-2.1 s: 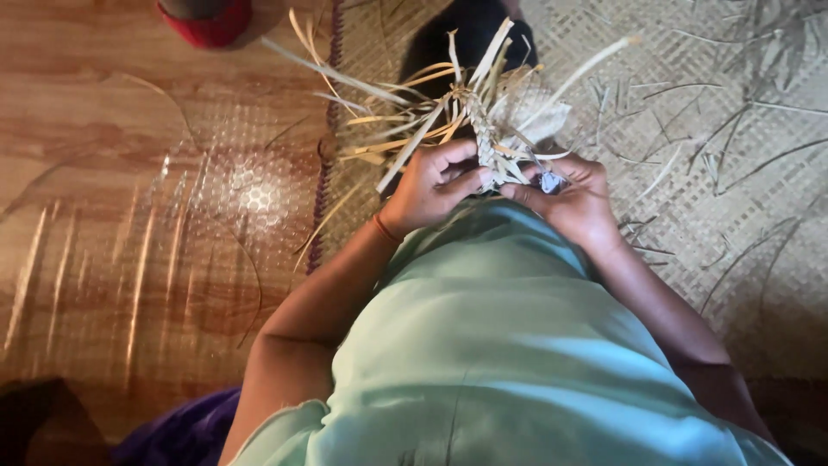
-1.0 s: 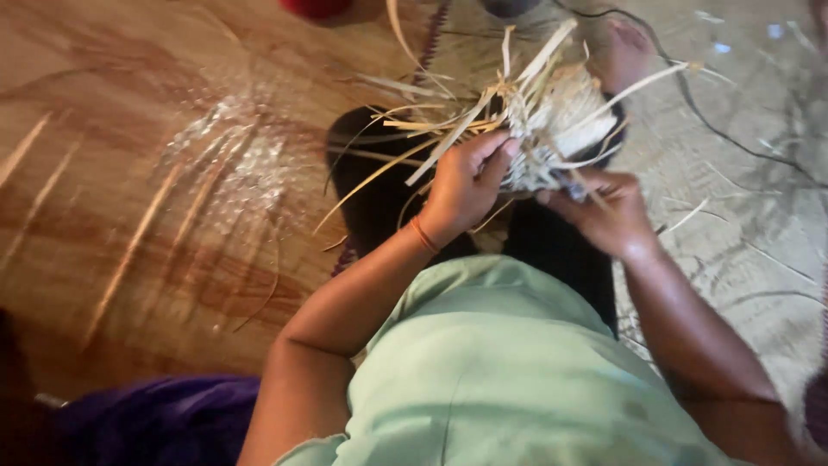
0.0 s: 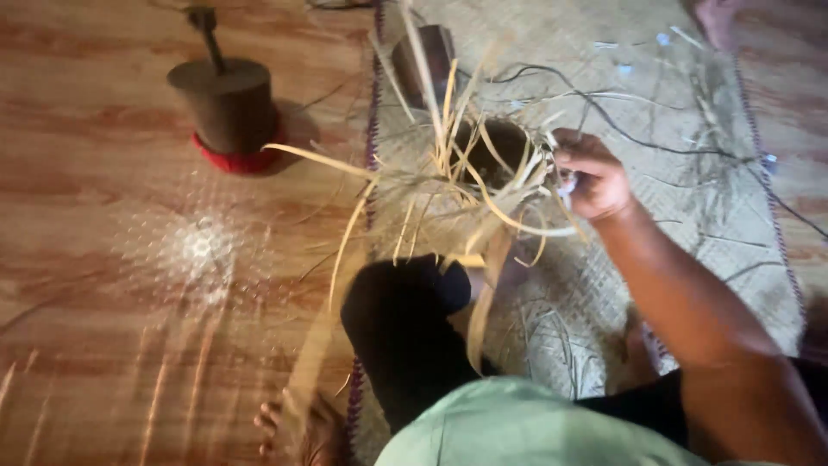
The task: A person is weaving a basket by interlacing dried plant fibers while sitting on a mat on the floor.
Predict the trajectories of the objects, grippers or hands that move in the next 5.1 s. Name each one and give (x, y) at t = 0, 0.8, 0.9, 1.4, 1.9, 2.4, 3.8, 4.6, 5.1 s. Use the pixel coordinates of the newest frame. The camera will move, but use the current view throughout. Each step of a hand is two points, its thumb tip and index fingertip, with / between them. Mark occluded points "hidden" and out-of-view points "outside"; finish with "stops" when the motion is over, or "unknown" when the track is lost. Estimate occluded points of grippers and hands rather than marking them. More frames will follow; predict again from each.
partly woven straw basket: (498, 158) (519, 157) (533, 166) (553, 209) (583, 211) (570, 220) (593, 226) (589, 225) (587, 223)
left hand: (318, 393)/(284, 394) (347, 398)/(313, 397) (342, 395)/(310, 393) (328, 251)/(335, 240) (582, 218)/(570, 234) (572, 230)/(565, 238) (589, 252)/(580, 251) (576, 255)/(570, 244) (573, 255)/(568, 243)
right hand: (564, 157)/(557, 154) (574, 151)/(571, 161) (584, 159)/(579, 165) (589, 197)/(587, 207) (603, 257)/(613, 261) (587, 252)/(593, 242) (623, 263)/(610, 250) (621, 267)/(601, 259) (622, 267)/(605, 258)

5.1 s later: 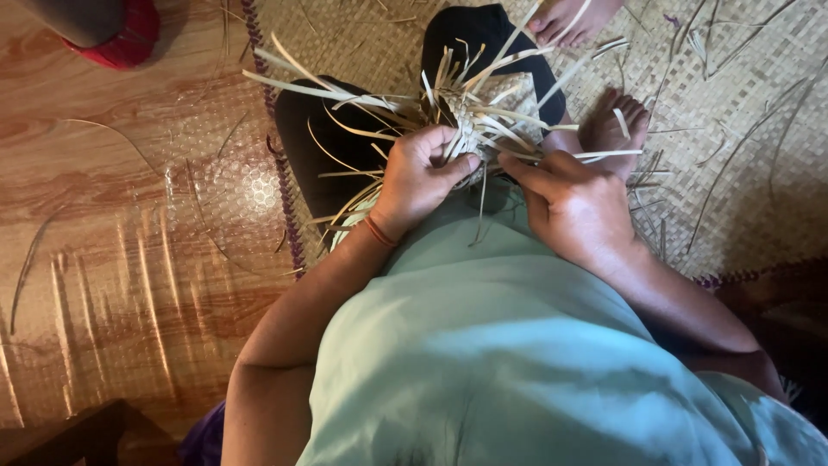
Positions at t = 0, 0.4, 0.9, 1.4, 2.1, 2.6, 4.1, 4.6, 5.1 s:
partly woven straw basket: (486, 116) (487, 116) (483, 112) (478, 113) (477, 121) (473, 122) stops
left hand: (472, 159)/(469, 144) (474, 160)/(473, 145) (467, 154)/(465, 139) (463, 131)/(463, 153) (471, 131)/(462, 161) (456, 128)/(456, 161) (451, 136)/(446, 170) (449, 145)/(455, 153) (445, 157)/(442, 163)
right hand: (525, 173)/(502, 164) (528, 171)/(498, 161) (520, 173)/(491, 153) (502, 160)/(491, 167) (508, 163)/(497, 160) (497, 159)/(490, 161) (489, 166)/(479, 166) (510, 174)/(483, 152) (503, 164)/(474, 160)

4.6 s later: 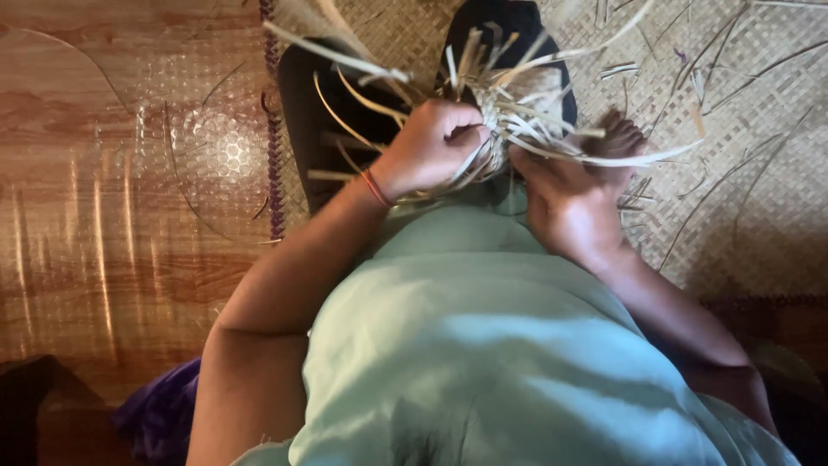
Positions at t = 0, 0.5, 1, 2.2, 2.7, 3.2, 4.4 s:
partly woven straw basket: (511, 114) (508, 112) (508, 119) (510, 117) (512, 121) (522, 120) (536, 117)
left hand: (480, 136)/(483, 145) (471, 147)/(467, 152) (469, 152)/(461, 160) (484, 139)/(470, 164) (498, 144)/(484, 170) (490, 141)/(505, 146) (498, 172)/(509, 171)
right hand: (536, 177)/(515, 149) (535, 165)/(506, 156) (531, 164)/(511, 165) (534, 168)/(506, 168) (530, 172)/(521, 171) (522, 175)/(521, 172) (534, 157)/(528, 162)

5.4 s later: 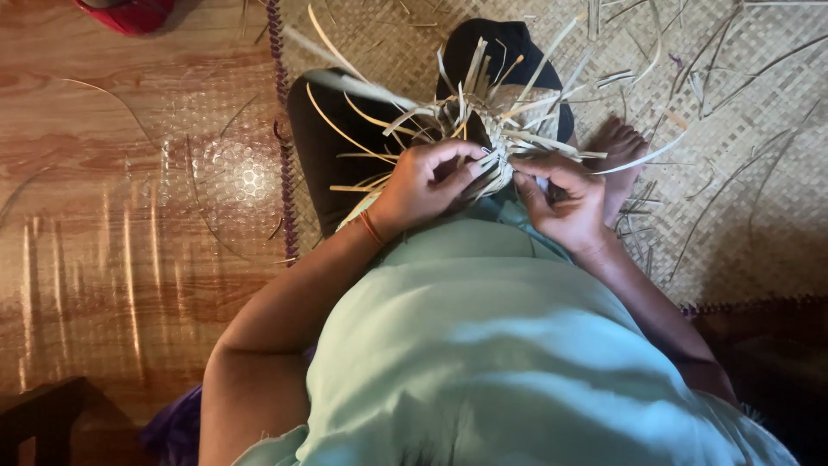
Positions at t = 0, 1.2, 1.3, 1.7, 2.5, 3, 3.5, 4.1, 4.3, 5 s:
left hand: (477, 169)/(481, 153) (482, 161)/(481, 120) (486, 163)/(497, 130) (492, 166)/(484, 154) (492, 165)/(470, 178) (486, 155)/(468, 163) (474, 151)/(448, 164) (472, 158)/(445, 165) (471, 160)/(459, 171) (471, 166)/(460, 175)
right hand: (521, 173)/(514, 162) (512, 174)/(507, 167) (507, 175)/(503, 169) (508, 175)/(506, 172) (507, 185)/(506, 166) (511, 179)/(511, 173) (525, 190)/(495, 166) (529, 179)/(492, 162) (513, 191)/(493, 168) (520, 195)/(513, 188)

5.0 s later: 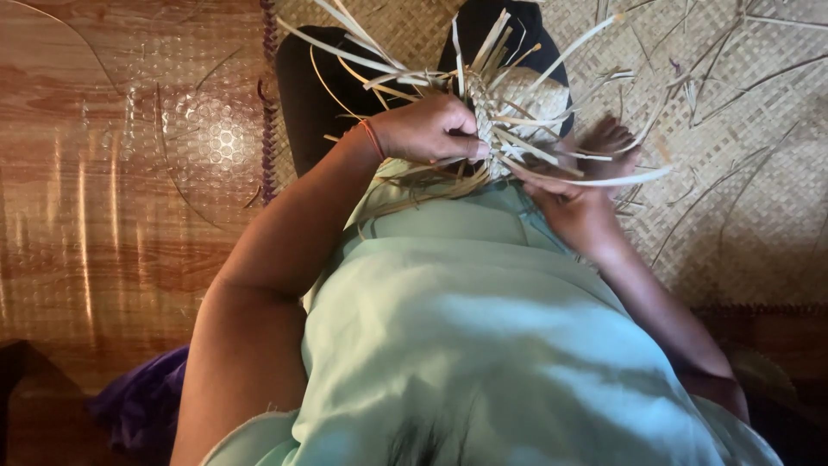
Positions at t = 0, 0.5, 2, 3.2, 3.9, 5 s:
partly woven straw basket: (512, 111) (513, 112) (508, 98) (509, 97) (505, 98) (510, 93)
left hand: (480, 150)/(466, 159) (479, 152)/(467, 162) (485, 138)/(462, 136) (483, 154)/(476, 143) (479, 134)/(485, 126) (482, 114)/(475, 133)
right hand: (525, 185)/(519, 177) (530, 190)/(516, 174) (574, 207)/(559, 184) (605, 232)/(594, 208) (586, 234)/(575, 211) (536, 164)/(515, 161)

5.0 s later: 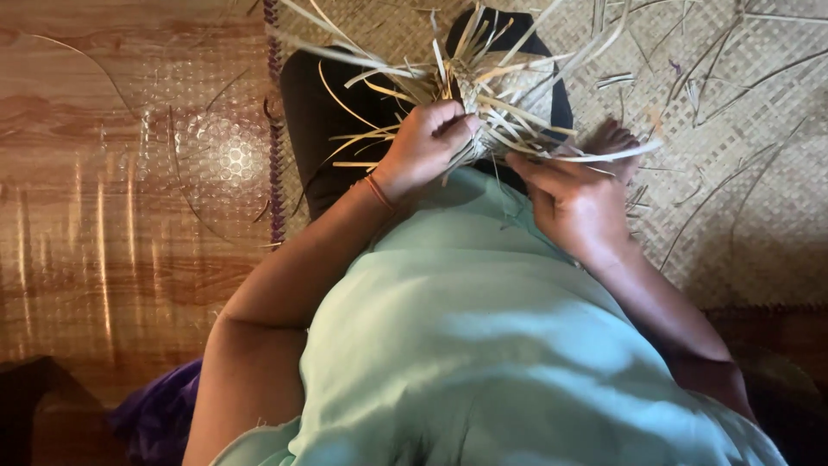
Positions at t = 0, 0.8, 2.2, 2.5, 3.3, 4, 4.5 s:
left hand: (475, 121)/(469, 139) (476, 126)/(475, 132) (498, 132)/(482, 141) (493, 138)/(474, 146) (478, 122)/(480, 127) (478, 137)/(473, 140) (479, 154)/(473, 164)

